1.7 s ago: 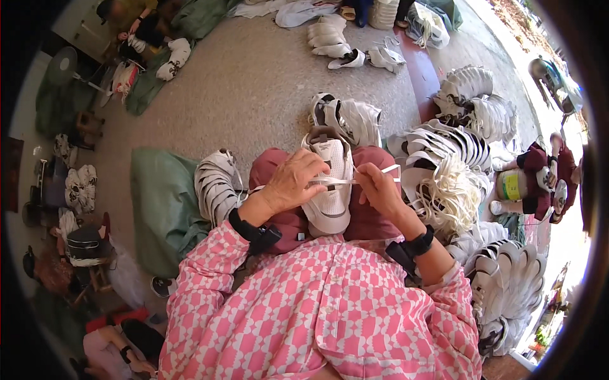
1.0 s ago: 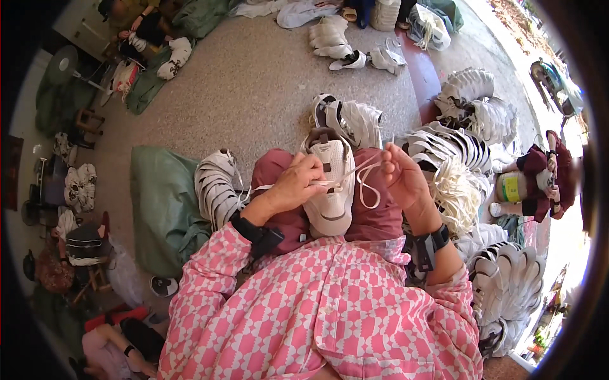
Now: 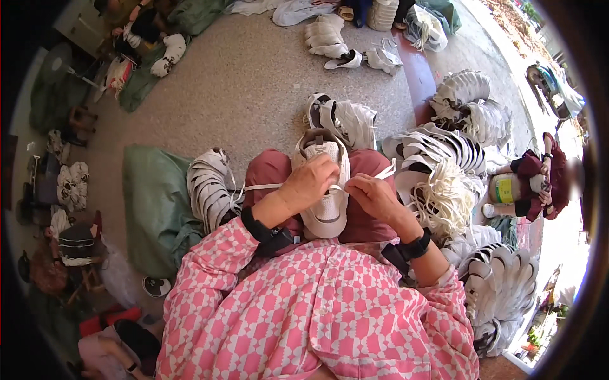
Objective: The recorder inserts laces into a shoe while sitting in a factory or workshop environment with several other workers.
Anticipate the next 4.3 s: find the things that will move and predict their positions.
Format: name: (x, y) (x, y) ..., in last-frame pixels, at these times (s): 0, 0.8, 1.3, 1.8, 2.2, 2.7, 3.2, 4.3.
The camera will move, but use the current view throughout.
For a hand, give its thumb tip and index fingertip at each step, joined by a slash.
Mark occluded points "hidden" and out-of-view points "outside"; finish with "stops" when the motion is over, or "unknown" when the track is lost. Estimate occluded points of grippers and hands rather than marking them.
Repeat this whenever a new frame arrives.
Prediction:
white flat shoelace: (336, 188) (340, 191) (327, 188) (315, 185) (317, 182) (319, 179) (328, 180) (319, 175)
left hand: (334, 181)/(335, 172) (335, 184)/(335, 182) (290, 142)/(287, 142) (173, 137)/(167, 129) (286, 182)/(279, 180) (304, 176)/(298, 171) (321, 189)/(319, 180) (304, 148)/(290, 146)
right hand: (350, 191)/(350, 187) (353, 182)/(352, 169) (343, 180)/(345, 174) (351, 174)/(348, 169) (350, 189)/(349, 185) (346, 189)/(337, 174) (343, 186)/(343, 179) (340, 177)/(332, 170)

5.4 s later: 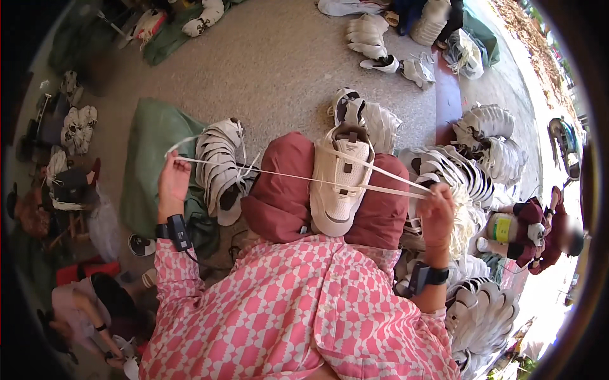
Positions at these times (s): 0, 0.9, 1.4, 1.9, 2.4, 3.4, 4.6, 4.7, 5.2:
white flat shoelace: (339, 186) (333, 187) (335, 187) (336, 193) (340, 191) (351, 187) (371, 186) (379, 186) (384, 182)
left hand: (168, 153)/(175, 151) (322, 179)/(319, 179) (329, 181)/(319, 181) (332, 179)/(337, 165) (332, 188)/(336, 173) (342, 197)/(339, 184) (363, 177)/(369, 171) (371, 186)/(377, 180) (379, 186)/(382, 179)
right hand: (437, 194)/(437, 191) (338, 191)/(340, 188) (337, 193)/(342, 186) (339, 197)/(341, 192) (368, 169)/(365, 164) (387, 155)/(375, 156) (512, 195)/(509, 183) (525, 201)/(526, 186) (531, 210)/(533, 204)

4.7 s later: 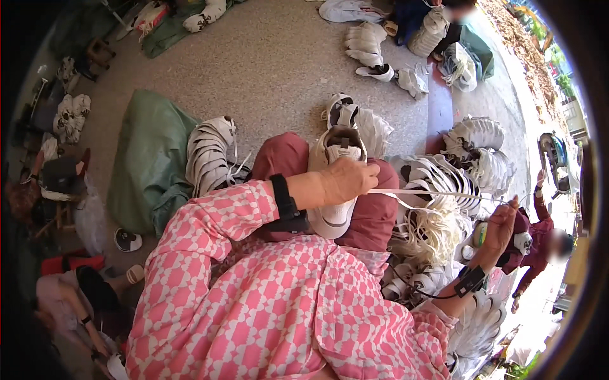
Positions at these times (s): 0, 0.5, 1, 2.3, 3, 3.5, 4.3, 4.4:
white flat shoelace: (371, 191) (376, 187) (344, 189) (333, 186) (337, 190) (339, 191) stops
left hand: (364, 191)/(370, 185) (374, 190)/(376, 184) (242, 115)/(252, 103) (162, 131)/(168, 127) (318, 183)/(313, 180) (323, 178)/(317, 177) (331, 177)/(324, 176) (330, 178)/(326, 174)
right hand: (513, 210)/(515, 196) (519, 219)/(521, 213) (495, 216)/(495, 208) (364, 188)/(364, 190) (363, 186)/(366, 175) stops

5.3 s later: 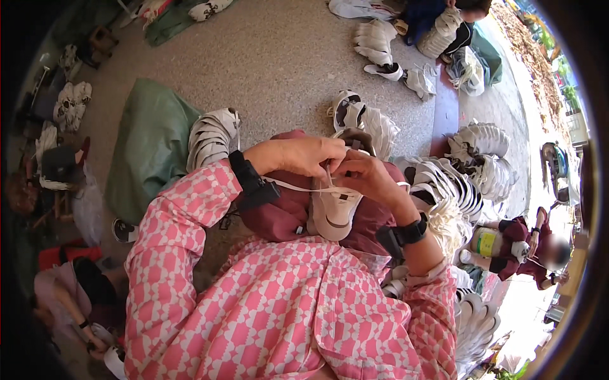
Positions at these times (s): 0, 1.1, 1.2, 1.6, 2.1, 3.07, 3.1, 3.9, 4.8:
white flat shoelace: (336, 190) (355, 189) (355, 188) (355, 193) (357, 194) (355, 193) (354, 194) (350, 181) (348, 181)
left hand: (324, 182)/(329, 169) (329, 198)/(327, 184) (331, 196)/(331, 184) (349, 180)/(354, 175) (361, 184)/(361, 179) (359, 179)/(361, 175) (353, 171)/(354, 168) (344, 167)/(353, 154) (361, 163)/(362, 145)
right hand: (341, 182)/(337, 174) (502, 161)/(503, 159) (510, 162)/(510, 158) (377, 189)/(371, 168) (370, 185)/(372, 172) (367, 184)/(367, 170) (368, 183)/(367, 170) (386, 175)/(386, 168) (372, 194)/(370, 193)

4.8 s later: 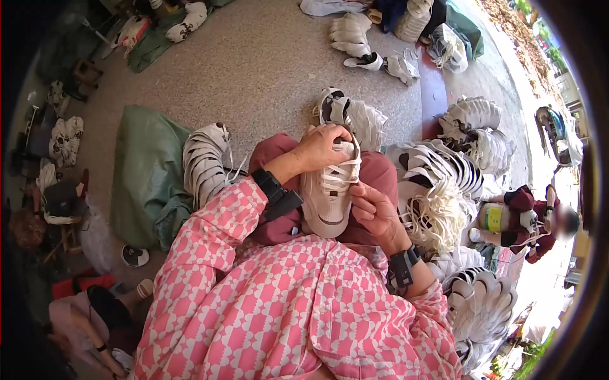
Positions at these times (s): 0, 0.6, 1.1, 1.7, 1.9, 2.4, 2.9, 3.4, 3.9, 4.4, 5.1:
white flat shoelace: (338, 178) (338, 177) (335, 176) (334, 176) (333, 175) (347, 172) (331, 187) (335, 185) (350, 180) (336, 182) (336, 183)
left hand: (347, 157)/(347, 139) (349, 157)/(349, 145) (346, 140)/(344, 133) (327, 177)/(321, 171) (322, 166)/(314, 167) (334, 223)/(334, 205) (372, 368)/(409, 370) (302, 188)/(324, 174) (336, 176)/(334, 169) (221, 113)/(222, 142) (331, 170)/(346, 137)
right hand: (363, 187)/(360, 186) (372, 157)/(366, 147) (350, 160)/(348, 149) (349, 157)/(347, 151) (348, 156)/(345, 150) (368, 172)/(367, 168) (348, 182)/(350, 176) (345, 175)/(341, 171) (480, 196)/(471, 191) (467, 204)/(466, 197) (366, 184)/(365, 181)

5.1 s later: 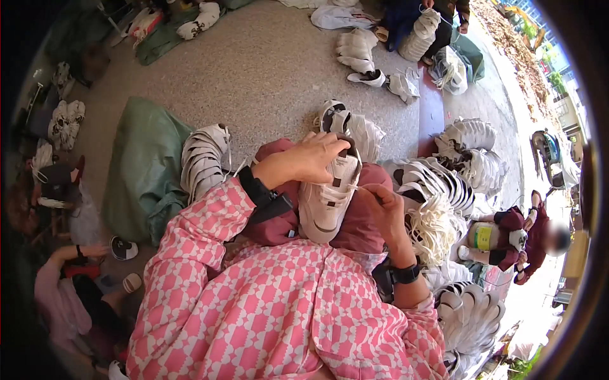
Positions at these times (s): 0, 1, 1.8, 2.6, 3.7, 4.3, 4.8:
white sneaker: (329, 188) (327, 188) (336, 188) (343, 187) (332, 185) (339, 187) (339, 188)
white flat shoelace: (335, 191) (330, 190) (339, 186) (317, 182) (327, 192) (315, 179) (325, 178)
left hand: (331, 177)/(347, 148) (329, 183)/(342, 156) (326, 185)/(323, 177) (228, 131)/(229, 118) (326, 177)/(323, 172) (261, 132)/(258, 129) (203, 123)/(205, 153)
right hand: (364, 193)/(362, 191) (349, 191)/(350, 185) (344, 168)/(345, 159) (340, 165)/(341, 159) (344, 183)/(346, 174) (338, 158)/(337, 157) (338, 158)/(338, 159)

